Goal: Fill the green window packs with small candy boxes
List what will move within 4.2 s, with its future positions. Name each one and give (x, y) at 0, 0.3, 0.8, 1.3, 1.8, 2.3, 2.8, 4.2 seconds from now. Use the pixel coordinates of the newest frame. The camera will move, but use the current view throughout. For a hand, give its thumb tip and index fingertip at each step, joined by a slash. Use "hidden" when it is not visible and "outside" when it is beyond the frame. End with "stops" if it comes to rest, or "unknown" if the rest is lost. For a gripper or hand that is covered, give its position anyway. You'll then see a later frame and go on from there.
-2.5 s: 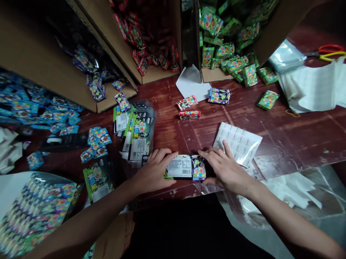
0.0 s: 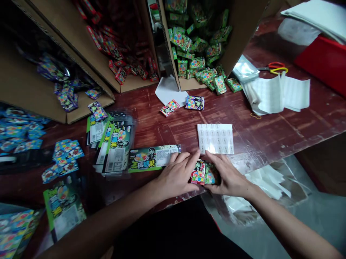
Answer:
green window pack: (154, 158) (156, 158) (160, 172) (161, 176) (164, 174) (171, 188) (180, 182) (203, 183)
red candy packet: (198, 173) (198, 159) (187, 175) hidden hidden hidden hidden hidden
small green candy box: (211, 174) (210, 166) (195, 175) (191, 178) (191, 171) hidden hidden hidden
left hand: (201, 190)/(202, 151) (165, 173)/(169, 144) (169, 186)/(175, 161) (169, 190)/(176, 165) (170, 185)/(172, 160) (169, 172)/(167, 153) (168, 164)/(167, 157) (206, 163)/(206, 164)
right hand: (208, 184)/(208, 152) (204, 172)/(216, 144) (194, 189)/(194, 156) (199, 189)/(190, 167) (198, 183)/(192, 161) (186, 166)/(182, 158) (187, 157)/(189, 146) (221, 130)/(216, 123)

